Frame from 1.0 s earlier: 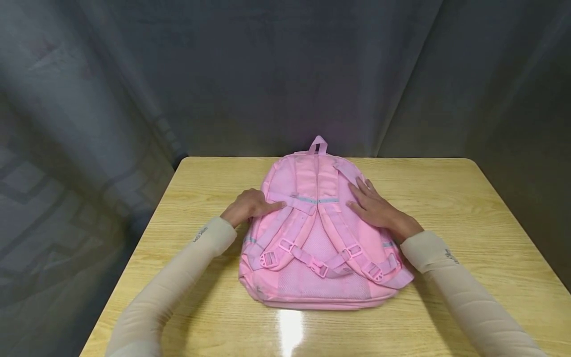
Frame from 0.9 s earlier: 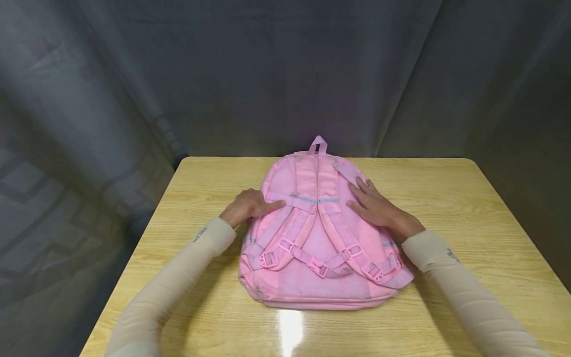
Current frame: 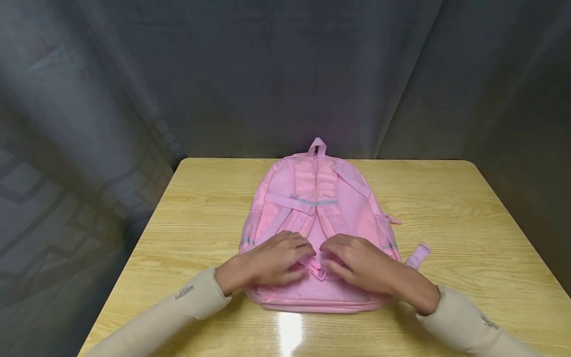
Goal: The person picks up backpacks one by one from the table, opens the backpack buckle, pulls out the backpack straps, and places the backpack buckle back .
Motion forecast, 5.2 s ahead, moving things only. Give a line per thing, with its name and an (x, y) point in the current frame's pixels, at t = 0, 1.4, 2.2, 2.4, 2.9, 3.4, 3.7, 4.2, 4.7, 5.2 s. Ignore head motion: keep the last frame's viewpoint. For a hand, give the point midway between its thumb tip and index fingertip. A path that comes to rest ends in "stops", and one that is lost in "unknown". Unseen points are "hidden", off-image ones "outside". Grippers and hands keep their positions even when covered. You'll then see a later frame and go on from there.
pink pronged buckle half with strap: (322, 273) (325, 259) stops
pink buckle socket half: (313, 268) (315, 257) (313, 255) (313, 255) (313, 255) (312, 255) (311, 256) (309, 255) (312, 267) (313, 271)

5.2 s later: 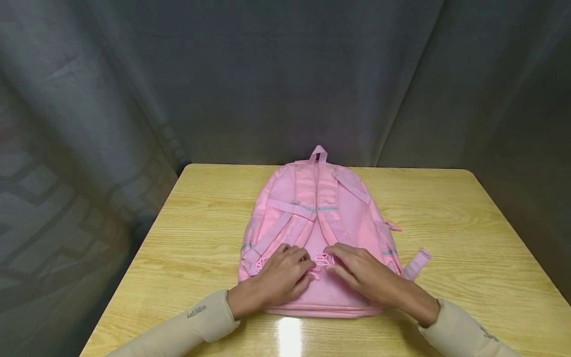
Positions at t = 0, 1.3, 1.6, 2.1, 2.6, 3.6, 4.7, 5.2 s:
right hand: (330, 262) (325, 267) (325, 267) (332, 267) (335, 272) (331, 270) (338, 273) (333, 274)

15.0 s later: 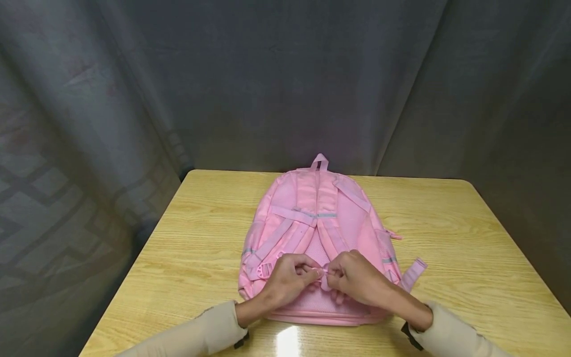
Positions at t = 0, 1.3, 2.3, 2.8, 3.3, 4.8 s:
right hand: (334, 288) (335, 283) (336, 284) (331, 284) (334, 282) (337, 269)

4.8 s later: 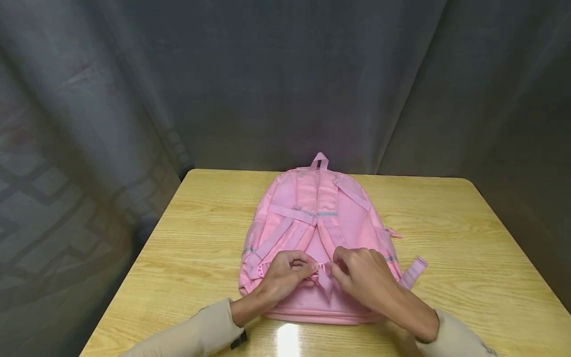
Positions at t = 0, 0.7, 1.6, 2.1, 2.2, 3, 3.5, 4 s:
pink pronged buckle half with strap: (320, 270) (319, 271) (313, 274) (310, 272) (310, 272) (311, 267) (314, 255) (314, 259)
left hand: (321, 270) (319, 273) (315, 274) (309, 273) (309, 272) (310, 266) (315, 258) (313, 264)
right hand: (338, 268) (328, 276) (335, 276) (341, 274) (342, 274) (345, 268) (345, 257) (339, 261)

